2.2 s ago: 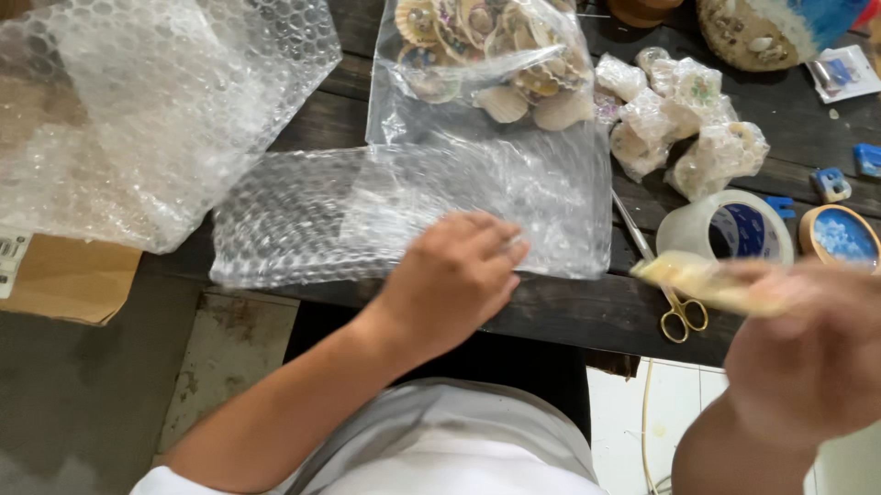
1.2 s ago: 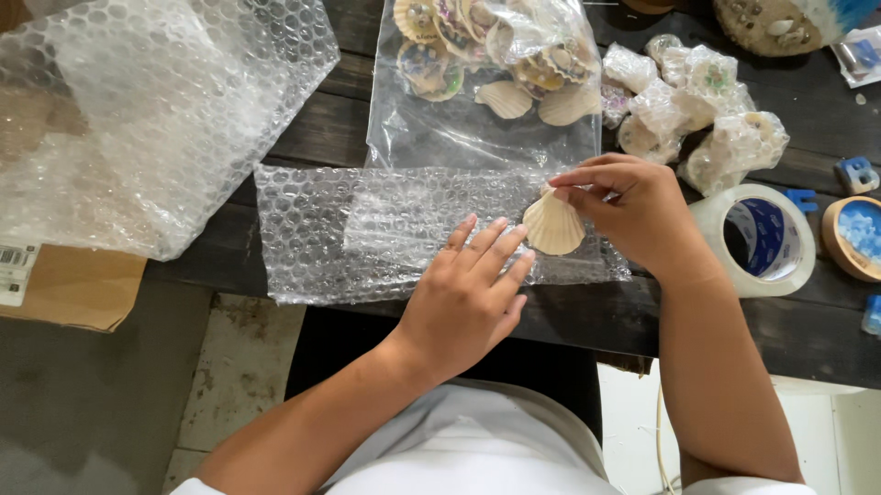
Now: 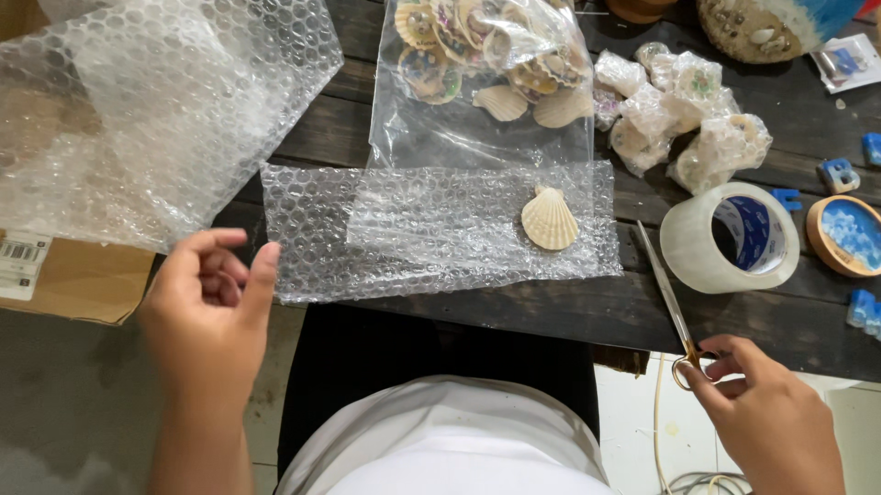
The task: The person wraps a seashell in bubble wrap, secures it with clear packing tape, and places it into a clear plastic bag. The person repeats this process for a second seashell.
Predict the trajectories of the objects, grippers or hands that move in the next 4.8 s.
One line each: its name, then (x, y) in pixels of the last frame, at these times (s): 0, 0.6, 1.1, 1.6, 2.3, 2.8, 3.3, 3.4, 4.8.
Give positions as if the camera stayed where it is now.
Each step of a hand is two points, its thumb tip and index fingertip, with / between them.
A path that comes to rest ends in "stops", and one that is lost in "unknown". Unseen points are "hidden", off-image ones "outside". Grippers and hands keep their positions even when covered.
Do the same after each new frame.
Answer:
bubble wrap strip: (438, 230) (434, 224) (434, 224) (434, 225) (429, 223) (426, 224) (416, 223) (416, 223) (392, 207)
gold-handled scissors: (676, 313) (573, 371) (539, 380) (512, 355) (493, 330) (491, 317) (479, 296) (479, 290) (467, 261)
left hand: (268, 248)/(244, 243) (471, 283)/(474, 274) (462, 274)/(469, 269) (472, 267)/(467, 274) (473, 269)/(467, 277) (478, 270)/(472, 278) (470, 268)/(468, 276) (467, 268)/(466, 277) (458, 268)/(450, 255)
right hand: (682, 368)/(703, 360) (582, 449)/(576, 426) (556, 451)/(557, 455) (553, 425)/(519, 442) (520, 390)/(499, 413) (513, 380)/(495, 401) (505, 357)/(486, 377) (507, 348)/(487, 372) (496, 322)/(482, 348)

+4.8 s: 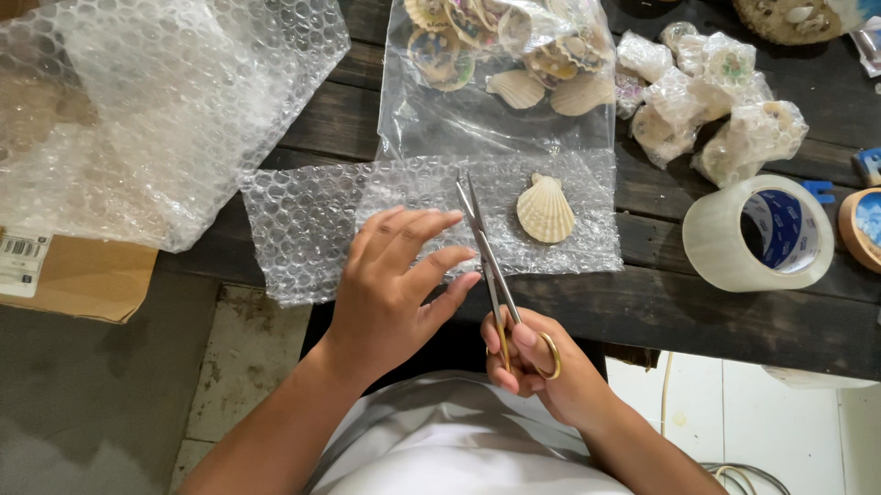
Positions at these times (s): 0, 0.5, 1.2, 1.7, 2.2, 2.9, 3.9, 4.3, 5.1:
cream scallop seashell: (545, 210) (545, 210) (545, 210) (545, 210) (545, 210) (544, 234) (557, 247) (591, 247) (600, 260)
bubble wrap strip: (406, 206) (361, 225) (294, 175) (308, 217) stops
small square bubble wrap piece: hidden hidden (534, 214) (534, 214) (534, 214) (544, 214) (550, 223) (576, 214) (592, 223)
gold-handled scissors: (493, 274) (485, 243) (661, 241) (643, 246) (654, 208) stops
left hand: (474, 269)/(465, 255) (469, 275)/(464, 267) (422, 216)/(418, 188) (468, 288)/(472, 252) (460, 241)/(473, 248) (479, 265)/(492, 261) (525, 265)/(532, 257) (557, 250)/(548, 246) (544, 237)/(543, 225)
right hand: (513, 325)/(497, 350) (489, 275)/(486, 311) (631, 294)/(632, 294) (630, 294)/(665, 299) (571, 244)/(582, 214) (548, 271)/(544, 227) (521, 309)/(554, 258) (570, 263)/(578, 251) (570, 289)/(582, 273)

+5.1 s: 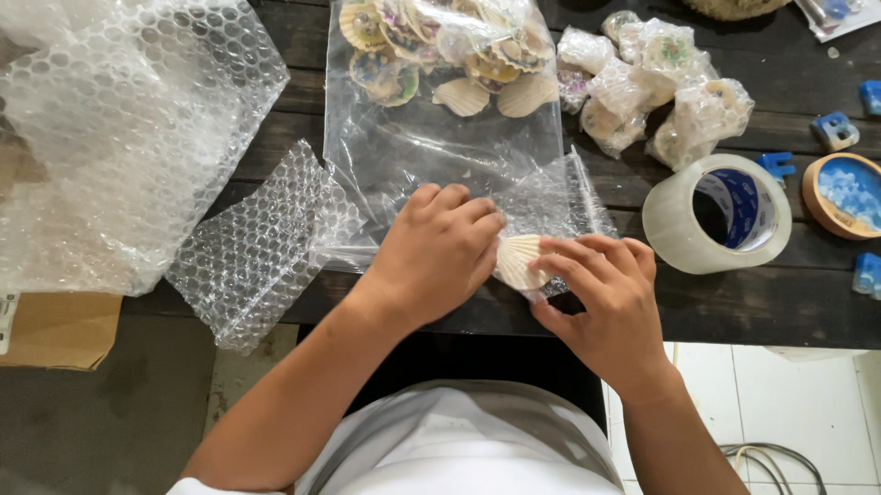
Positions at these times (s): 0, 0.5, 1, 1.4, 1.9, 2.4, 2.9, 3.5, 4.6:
cream scallop seashell: (522, 261) (512, 272) (510, 264) (505, 263) (512, 263) (524, 255) (528, 245) (545, 231) (548, 183)
small square bubble wrap piece: (544, 220) (517, 225) (516, 214) (511, 209) (518, 211) (537, 210) (536, 215) (546, 214) (550, 183)
left hand: (497, 240)/(497, 228) (479, 261)/(473, 247) (473, 263)/(472, 233) (505, 303)/(497, 272) (503, 266)/(497, 252) (503, 267)/(502, 248) (526, 187)/(491, 149) (528, 191)/(529, 197) (505, 136)/(551, 167)
right hand: (529, 288)/(538, 271) (498, 311)/(523, 247) (499, 298)/(517, 248) (506, 293)/(511, 249) (503, 294)/(516, 271) (523, 267)/(528, 249) (542, 256)/(542, 240) (568, 243)/(563, 223) (545, 230)/(563, 202)

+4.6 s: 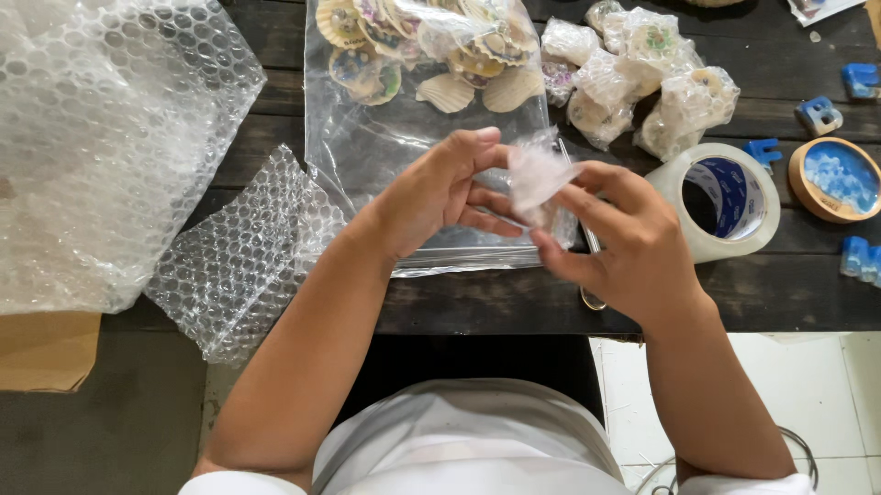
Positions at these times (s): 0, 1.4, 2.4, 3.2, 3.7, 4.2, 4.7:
cream scallop seashell: (538, 179) (546, 170) (532, 185) (577, 241) (576, 388) (561, 394) (518, 336)
small square bubble wrap piece: (540, 179) (545, 170) (532, 178) (583, 243) (580, 388) (561, 394) (518, 335)
left hand: (493, 133)/(540, 163) (526, 173)/(528, 167) (518, 161)/(544, 142) (569, 262)/(577, 205) (526, 389)/(546, 382) (517, 400)/(549, 392) (508, 371)/(511, 349)
right hand: (536, 228)/(554, 198) (546, 191)/(546, 153) (543, 237)/(522, 207) (608, 297)/(608, 252) (633, 416)/(623, 400) (594, 413)/(601, 404) (553, 371)/(541, 349)

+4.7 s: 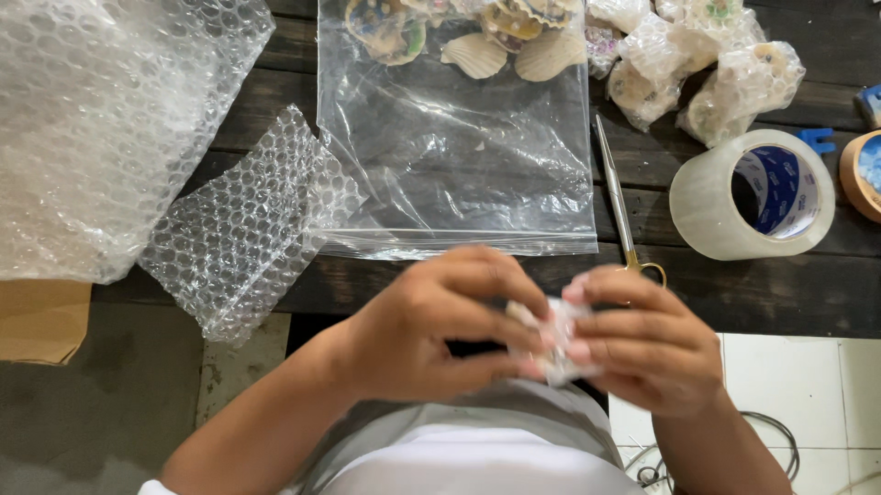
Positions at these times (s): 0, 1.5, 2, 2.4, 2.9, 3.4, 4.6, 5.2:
cream scallop seashell: (557, 341) (538, 251) (542, 248) (533, 185) stops
small square bubble wrap piece: (557, 341) (539, 248) (545, 246) (534, 185) (551, 186) stops
clear packing tape roll: (752, 195) (652, 246) (679, 267) (675, 280) (616, 321) (599, 312) (563, 334) (572, 331)
left hand: (543, 379)/(546, 354) (530, 275)/(521, 278) (533, 274)/(536, 269) (485, 224)/(517, 197) (616, 331)/(621, 276) (601, 315)/(592, 314) (603, 398)/(583, 207) (612, 350)/(552, 351)
right hand: (582, 373)/(569, 349) (695, 305)/(694, 262) (668, 338)/(785, 242) (681, 361)/(785, 242) (601, 390)/(693, 278) (581, 367)/(664, 288) (582, 331)/(586, 310) (621, 292)/(616, 279)

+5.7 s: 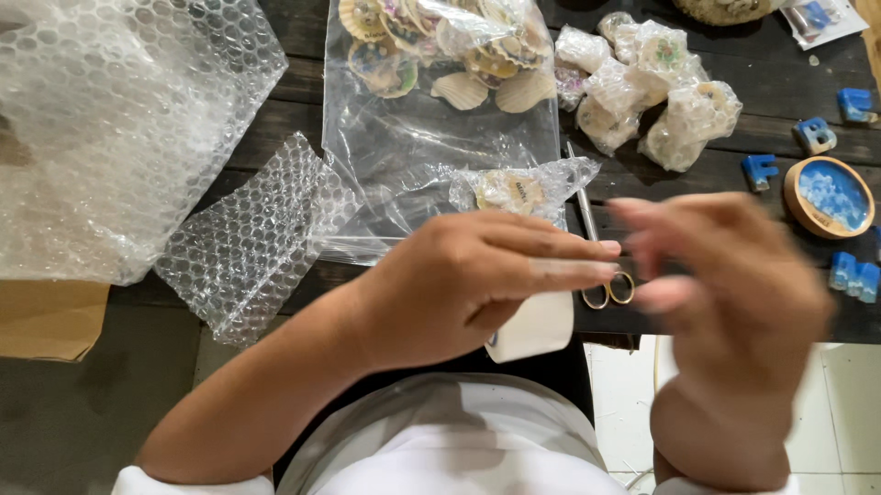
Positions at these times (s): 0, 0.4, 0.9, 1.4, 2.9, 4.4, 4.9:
gold-handled scissors: (591, 227) (595, 232) (631, 307) (675, 309) (643, 259) (691, 254) (677, 252)
clear packing tape roll: (530, 316) (527, 309) (525, 307) (521, 303) (532, 270) (529, 345) (549, 374)
strip of clear tape: hidden hidden hidden hidden (555, 171) (461, 267) (506, 292)
left hand: (544, 268)/(608, 278) (554, 341)/(608, 269) (545, 316)/(610, 250) (540, 322)/(612, 243) (551, 318)/(589, 152) (539, 396)/(474, 257) (554, 417)/(518, 254)
right hand: (638, 295)/(629, 211) (622, 317)/(635, 311) (648, 351)/(656, 364) (728, 384)/(720, 305) (700, 327)/(706, 259) (655, 311)/(703, 252) (585, 401)/(588, 313)

